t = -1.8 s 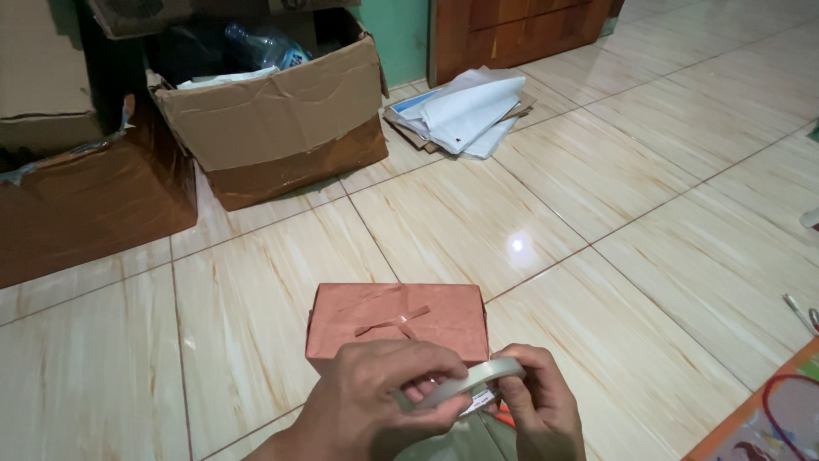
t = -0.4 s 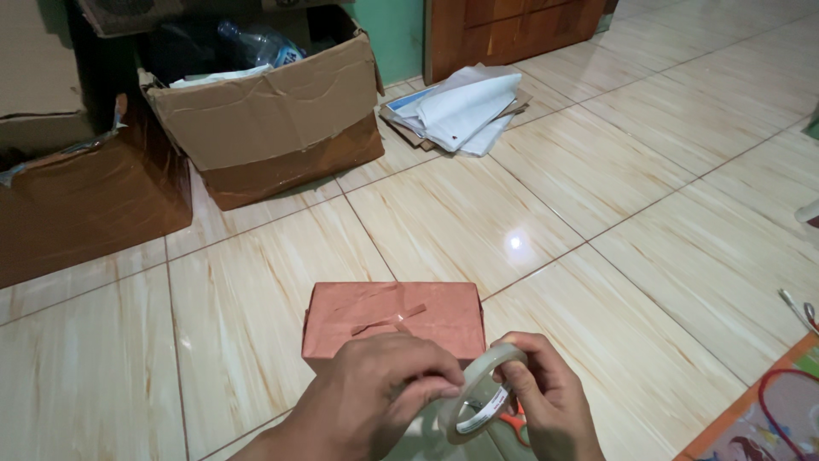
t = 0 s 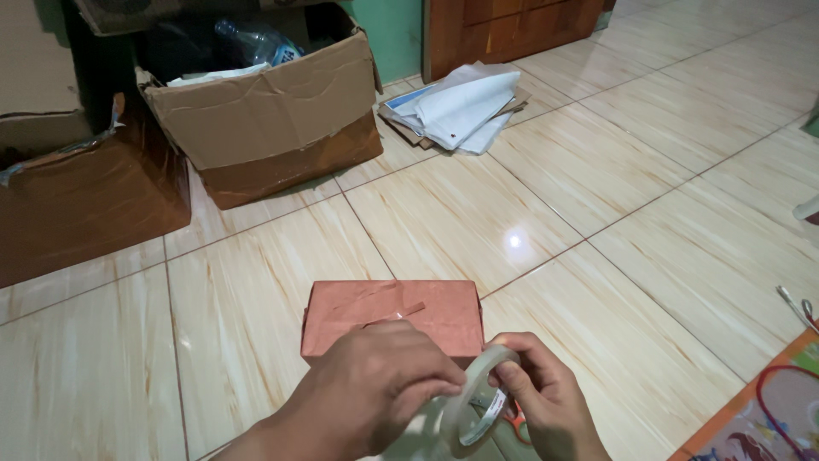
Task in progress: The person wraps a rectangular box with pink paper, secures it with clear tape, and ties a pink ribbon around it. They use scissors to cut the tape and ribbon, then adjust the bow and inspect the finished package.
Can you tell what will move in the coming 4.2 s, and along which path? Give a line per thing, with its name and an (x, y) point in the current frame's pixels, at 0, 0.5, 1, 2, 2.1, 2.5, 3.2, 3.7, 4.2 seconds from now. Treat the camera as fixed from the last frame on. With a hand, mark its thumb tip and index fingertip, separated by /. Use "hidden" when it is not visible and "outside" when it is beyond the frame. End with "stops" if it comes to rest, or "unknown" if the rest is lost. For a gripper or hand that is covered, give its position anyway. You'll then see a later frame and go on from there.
roll of clear tape: (477, 400) (470, 405) (438, 437) (404, 441) (404, 433) (402, 433) (401, 433) (400, 435) (404, 426)
orange-handled scissors: (516, 417) (516, 417) (516, 417) (471, 406) (482, 407) (486, 420) (479, 407) (465, 407) (484, 398)
left hand: (449, 394)/(448, 381) (444, 382)/(436, 375) (442, 416)/(424, 406) (405, 401)/(400, 392) (408, 395)/(398, 386) (414, 421)/(400, 389) (409, 424)/(400, 387) (409, 423)/(401, 390) (411, 438)/(409, 387)
right hand: (504, 365)/(492, 350) (485, 372)/(466, 359) (443, 413)/(436, 394) (491, 416)/(487, 399) (523, 420)/(517, 404) (529, 429)/(519, 412) (529, 435)/(502, 407) (511, 424)/(490, 397) (527, 416)/(513, 394)

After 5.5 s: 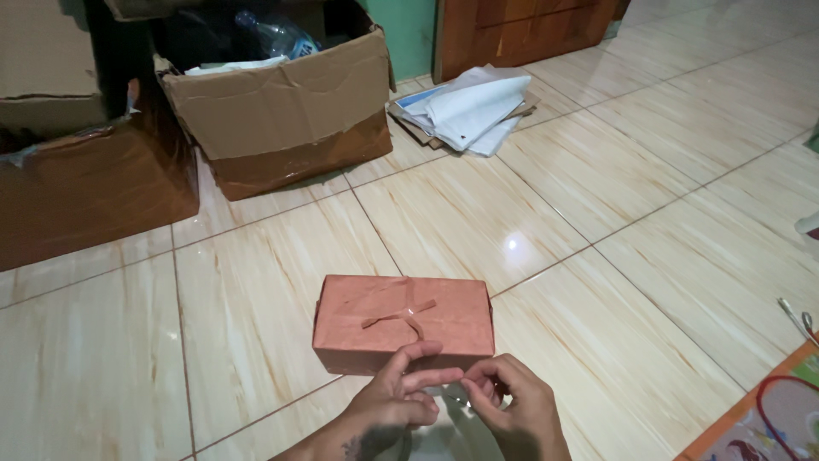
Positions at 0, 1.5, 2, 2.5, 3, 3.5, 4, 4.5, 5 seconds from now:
left hand: (432, 413)/(437, 350) (388, 381)/(398, 334) (383, 383)/(394, 334) (375, 372)/(394, 337) (376, 320)/(374, 317) (371, 297)/(375, 284) (372, 307)/(372, 305) (383, 320)/(395, 313) (368, 339)/(344, 272)
right hand: (468, 385)/(476, 382) (410, 308)/(412, 309) (405, 315)/(409, 311) (401, 301)/(409, 293) (428, 311)/(433, 309) (421, 321)/(437, 314) (424, 316)/(427, 316) (457, 291)/(449, 283) (465, 414)/(468, 395)

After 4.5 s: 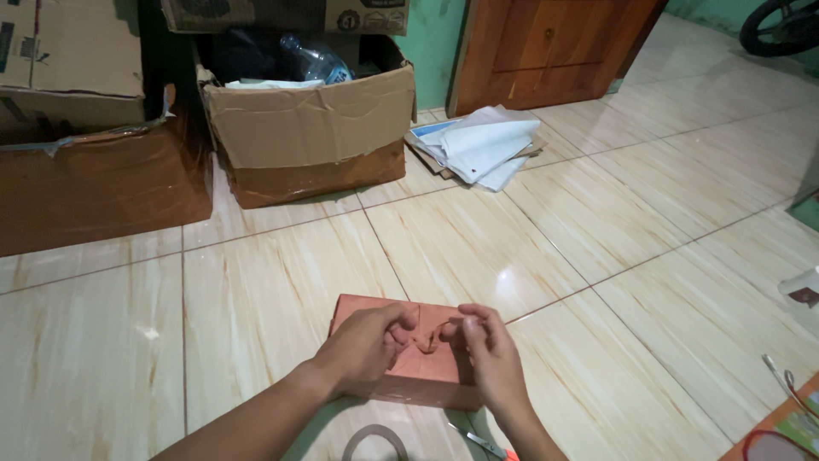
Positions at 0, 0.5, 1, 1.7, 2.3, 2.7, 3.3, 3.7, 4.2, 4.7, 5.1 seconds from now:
pink wrapped box with ribbon bow: (417, 352) (411, 348) (408, 353) (368, 387) (369, 385) (379, 389) (390, 382) (402, 338) (375, 325) (415, 347) (432, 409)
roll of clear tape: (375, 448) (375, 448) (430, 420) (451, 320) (437, 330) stops
orange-handled scissors: (493, 448) (493, 448) (493, 448) (509, 388) (515, 368) (480, 329) (468, 345) stops
left hand: (395, 340)/(407, 335) (378, 358)/(359, 290) (372, 379)/(351, 310) (305, 422)/(303, 350) (306, 416)/(310, 355) (319, 416)/(336, 326) (299, 338)/(328, 363) (286, 315)/(299, 331) (174, 308)/(223, 290) (116, 339)/(189, 295) (130, 400)/(186, 318)
right hand: (468, 318)/(460, 310) (463, 442)/(466, 423) (462, 432)/(464, 417) (465, 362)/(463, 342) (509, 389)/(525, 385) (477, 341)/(488, 336) (486, 371)/(467, 357) (517, 318)/(489, 309) (545, 310)/(506, 283) (650, 326)/(579, 286) (681, 369)/(624, 303)

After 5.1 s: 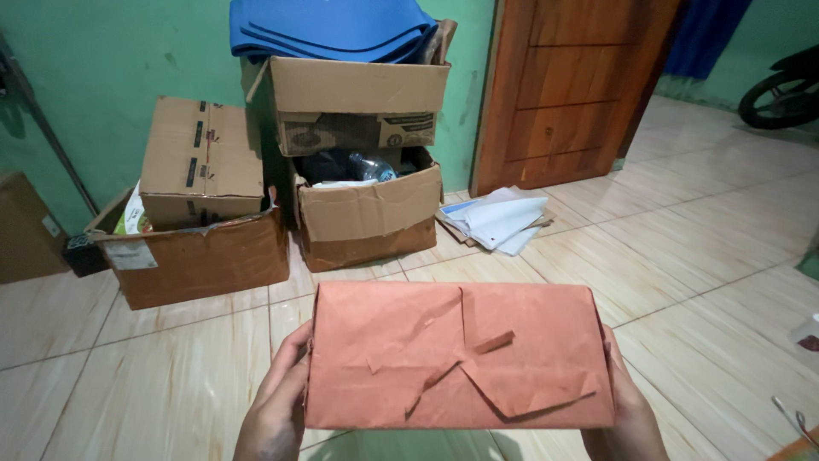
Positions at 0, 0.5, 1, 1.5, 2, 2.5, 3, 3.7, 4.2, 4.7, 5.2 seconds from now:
pink wrapped box with ribbon bow: (458, 356) (463, 347) (493, 275) (490, 294) (522, 234) (502, 263) (496, 289) (489, 285) (429, 292) (418, 330) (387, 346)
left hand: (303, 357)/(321, 322) (332, 362)/(336, 317) (358, 268)/(364, 246) (432, 190)/(432, 174) (430, 288)/(388, 207) (402, 292)/(397, 264) (398, 300)/(387, 283) (371, 296)/(377, 279) (313, 309)/(330, 288) (333, 324)/(359, 320) (347, 347)/(387, 329)
right hand: (606, 343)/(580, 313) (620, 344)/(581, 323) (650, 302)/(618, 253) (560, 327)/(514, 321) (607, 280)/(612, 249) (613, 279)/(646, 244) (626, 292)/(611, 274) (597, 304)/(569, 287) (541, 307)/(544, 288) (503, 364)/(470, 329) (455, 403)/(458, 332)

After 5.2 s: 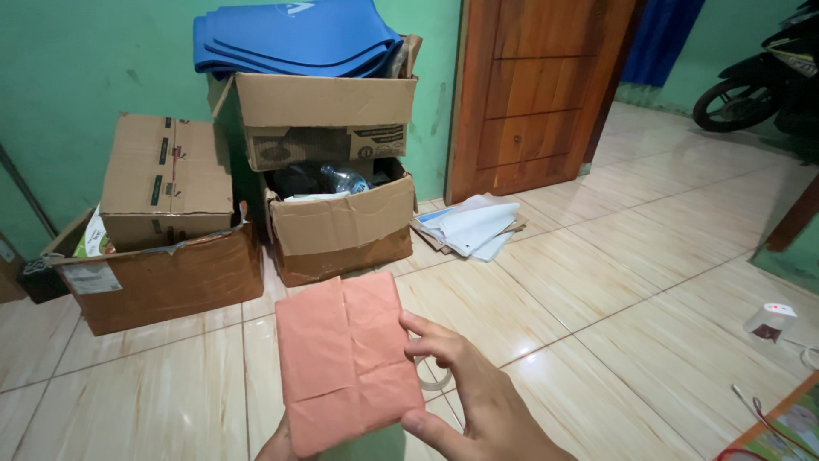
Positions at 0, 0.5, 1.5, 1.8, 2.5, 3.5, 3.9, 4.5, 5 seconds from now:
pink wrapped box with ribbon bow: (348, 361) (365, 296) (342, 281) (346, 277) (356, 294) (365, 312) (382, 308) (359, 301) (337, 325)
left hand: (311, 363)/(354, 343) (285, 380)/(340, 352) (218, 302)/(254, 293) (236, 291)/(238, 277) (298, 300)/(290, 268) (312, 324)/(284, 275) (285, 326)/(280, 310) (281, 336)/(278, 316) (245, 342)/(260, 323)
right hand: (407, 416)/(410, 345) (422, 335)/(424, 280) (429, 282)/(432, 281) (461, 273)/(431, 294) (432, 315)/(421, 318) (452, 312)/(425, 322) (491, 293)/(448, 294) (477, 288)/(450, 276) (447, 318)/(434, 297)

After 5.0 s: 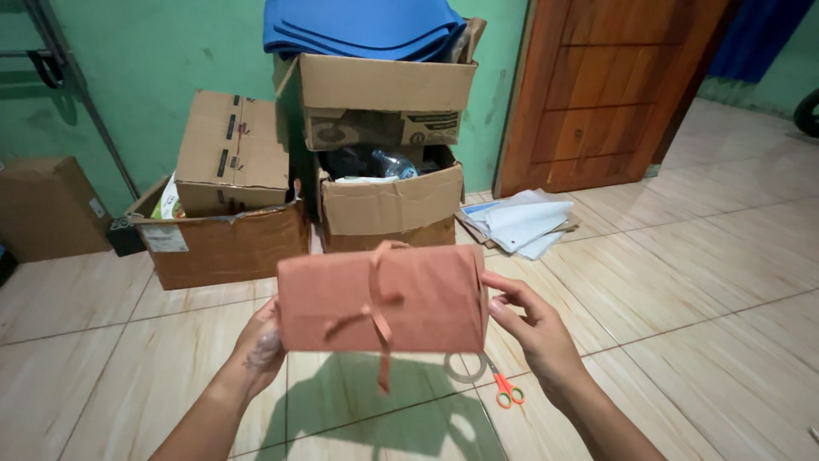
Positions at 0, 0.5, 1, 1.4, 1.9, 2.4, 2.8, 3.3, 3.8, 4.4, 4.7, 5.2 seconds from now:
pink wrapped box with ribbon bow: (381, 300) (400, 303) (389, 323) (376, 351) (335, 340) (307, 319) (317, 282) (369, 263) (373, 262) (370, 276) (383, 273) (395, 289)
left hand: (295, 306)/(310, 290) (306, 304)/(306, 283) (279, 315)/(310, 309) (268, 322)/(304, 318) (300, 323)/(341, 307) (284, 310)/(333, 284) (293, 328)/(344, 304) (291, 294)/(318, 296) (275, 298)/(288, 279) (270, 295)/(287, 266) (281, 290)/(288, 263) (283, 288)/(325, 271)
right hand: (492, 305)/(480, 283) (500, 310)/(498, 283) (457, 352)/(446, 317) (429, 419)/(410, 406) (344, 412)/(338, 385) (335, 391)/(377, 300) (362, 359)/(387, 293) (411, 341)/(433, 285) (463, 326)/(484, 279) (469, 332)/(486, 290) (492, 318)/(482, 298) (485, 312)/(498, 287)

